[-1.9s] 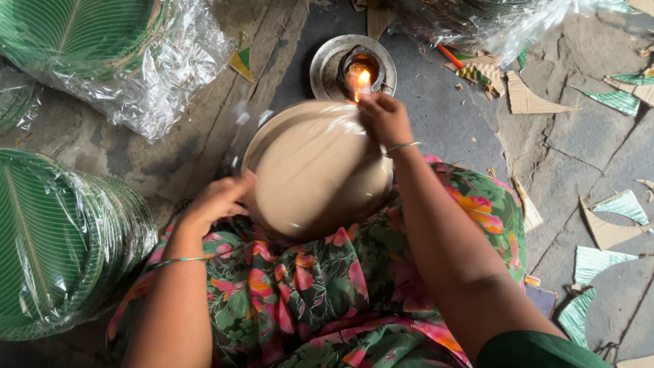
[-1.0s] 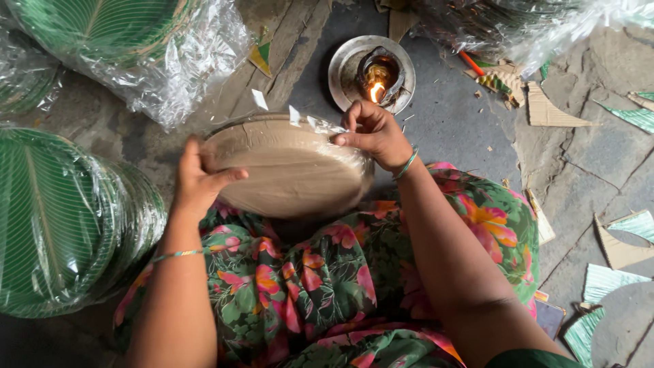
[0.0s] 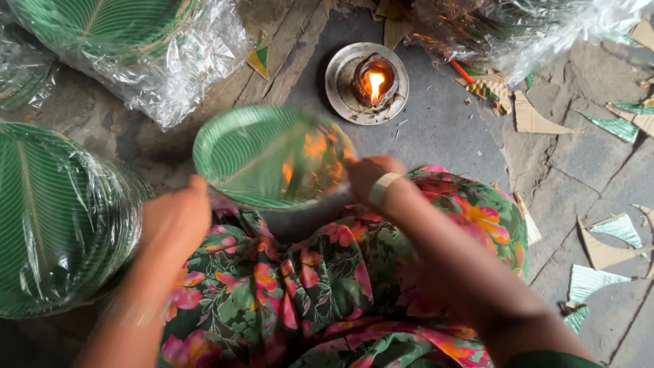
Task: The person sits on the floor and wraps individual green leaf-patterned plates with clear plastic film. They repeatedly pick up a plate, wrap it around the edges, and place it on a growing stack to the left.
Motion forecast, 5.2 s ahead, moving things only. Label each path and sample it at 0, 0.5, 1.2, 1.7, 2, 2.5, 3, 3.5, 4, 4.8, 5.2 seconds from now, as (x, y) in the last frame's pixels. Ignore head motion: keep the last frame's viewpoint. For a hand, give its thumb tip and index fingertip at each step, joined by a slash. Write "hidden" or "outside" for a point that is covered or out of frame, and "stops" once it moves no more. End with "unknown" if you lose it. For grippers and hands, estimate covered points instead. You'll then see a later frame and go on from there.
green leaf-patterned plate pack in plastic film: (274, 156) (241, 58) (297, 167) (318, 169) (306, 163) (292, 181) (311, 175) (287, 155) (285, 202) (250, 217) (180, 162)
left hand: (195, 205)/(189, 204) (144, 108)/(151, 106) (221, 133)/(220, 131) (256, 122)/(253, 125) (235, 114)/(236, 117) (274, 123)/(272, 120) (239, 121)/(245, 135) (211, 124)/(217, 128) (302, 152)/(278, 156) (392, 208)/(379, 186) (233, 251)/(225, 247)
right hand: (361, 188)/(360, 174) (355, 115)/(347, 124) (358, 115)/(355, 115) (374, 108)/(391, 109) (362, 113)/(373, 109) (321, 156)/(315, 130) (354, 109)/(352, 110) (354, 121)/(355, 123) (312, 168)/(321, 147) (307, 193)/(293, 181) (258, 191)/(245, 174)

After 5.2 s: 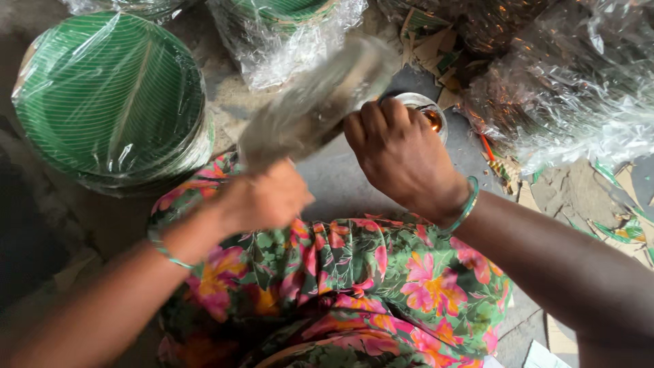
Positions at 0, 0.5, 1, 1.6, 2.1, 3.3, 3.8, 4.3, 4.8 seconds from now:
green leaf-patterned plate pack in plastic film: (315, 104) (342, 196) (358, 161) (380, 151) (368, 168) (320, 138) (234, 117) (107, 85) (107, 85)
green leaf-patterned plate pack in plastic film: (281, 8) (281, 8) (281, 8) (281, 8) (281, 8) (281, 8) (281, 8) (281, 8) outside
left hand: (302, 192)/(297, 187) (361, 175)/(366, 152) (363, 112)/(346, 118) (361, 87)/(358, 95) (332, 160)/(311, 142) (288, 156)/(289, 133) unknown
right hand: (367, 143)/(365, 127) (382, 152)/(357, 141) (378, 132)/(380, 119) (394, 112)/(400, 110) (419, 146)/(414, 149) (397, 155)/(401, 147) (337, 175)/(339, 168) (351, 181)/(350, 176) (357, 185)/(356, 180)

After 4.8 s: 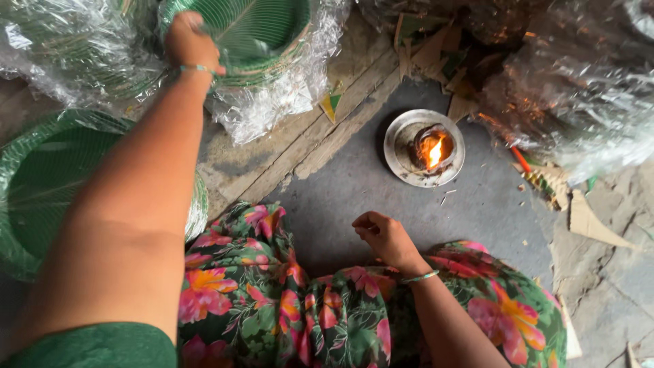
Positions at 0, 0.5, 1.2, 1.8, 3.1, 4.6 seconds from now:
green leaf-patterned plate pack in plastic film: (241, 26) (273, 91) (324, 176) (327, 169) (354, 216) (371, 223)
left hand: (193, 8)/(194, 2) outside/(187, 10) (257, 239)/(251, 229) (284, 204)/(288, 210) (327, 150)/(326, 147) (306, 213)/(303, 211)
right hand: (359, 232)/(358, 225) (380, 181)/(380, 151) (385, 237)/(394, 232) (380, 198)/(380, 204) (411, 176)/(411, 179) (435, 165)/(429, 171)

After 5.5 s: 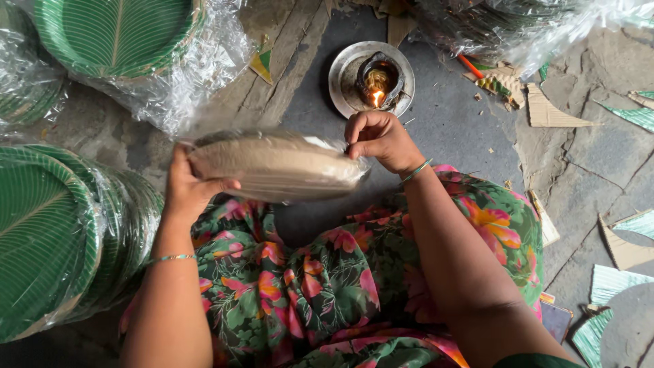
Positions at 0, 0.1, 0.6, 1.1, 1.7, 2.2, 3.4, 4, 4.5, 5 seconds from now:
green leaf-patterned plate pack in plastic film: (276, 167) (268, 164) (273, 136) (294, 194) (288, 164) (332, 172) (306, 184) (298, 160) (88, 180) outside
left hand: (237, 183)/(204, 144) (243, 187)/(195, 148) (244, 192)/(227, 171) (158, 219)/(163, 208) (196, 121)/(196, 119) (270, 128)/(266, 135) (241, 127)/(238, 142) (241, 146)/(233, 144) (143, 239)/(121, 223) (122, 200)/(42, 191)
right hand: (348, 153)/(353, 141) (347, 156)/(353, 146) (340, 164)/(346, 162) (404, 148)/(376, 131) (362, 114)/(365, 111) (381, 106)/(390, 105) (342, 115)/(344, 119) (365, 120)/(367, 119) (330, 147)/(329, 134) (326, 154)/(323, 149)

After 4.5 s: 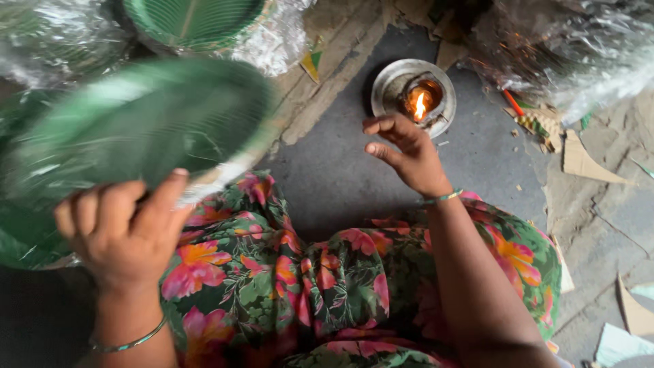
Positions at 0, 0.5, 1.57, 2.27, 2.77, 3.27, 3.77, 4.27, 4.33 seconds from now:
green leaf-patterned plate pack in plastic film: (143, 138) (52, 197) stops
green leaf-patterned plate pack in plastic film: (194, 14) (194, 14) hidden (307, 119) (312, 140) (301, 160) (337, 23) (342, 171) (344, 178)
left hand: (182, 203)/(169, 184) (165, 164)/(100, 140) unknown
right hand: (371, 153)/(372, 140) (361, 160)/(359, 155) (375, 129)/(383, 99) (389, 171)/(396, 168) (339, 186)/(354, 181) (400, 180)/(391, 164) (371, 106)/(366, 116) (388, 127)/(394, 130) (394, 127)/(393, 133)

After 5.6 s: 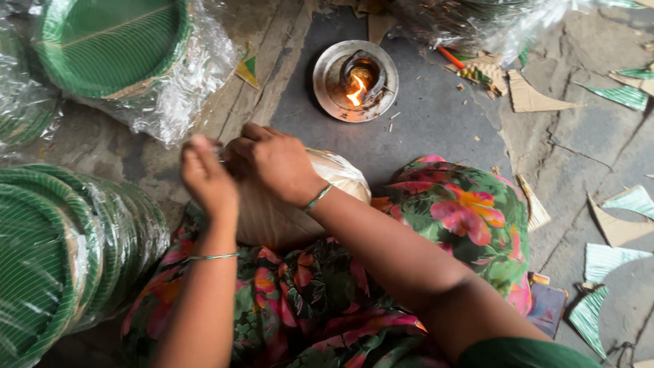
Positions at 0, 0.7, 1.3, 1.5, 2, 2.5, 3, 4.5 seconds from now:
green leaf-patterned plate pack in plastic film: (298, 199) (306, 171) (267, 172) (273, 172) (254, 147) (266, 146) (292, 186) (284, 177)
left hand: (200, 139)/(216, 146) (265, 185)/(249, 179) (216, 179)/(200, 151) (226, 184)/(206, 153) (272, 207)/(255, 186) (242, 212)/(234, 214) (106, 139)/(105, 123) (220, 121)/(219, 119)
right hand: (235, 162)/(236, 149) (361, 103)/(359, 111) (324, 148)/(329, 142) (317, 146)/(321, 140) (347, 97)/(329, 96) (333, 175)/(339, 177) (358, 72)/(352, 55) (328, 151)/(326, 135)

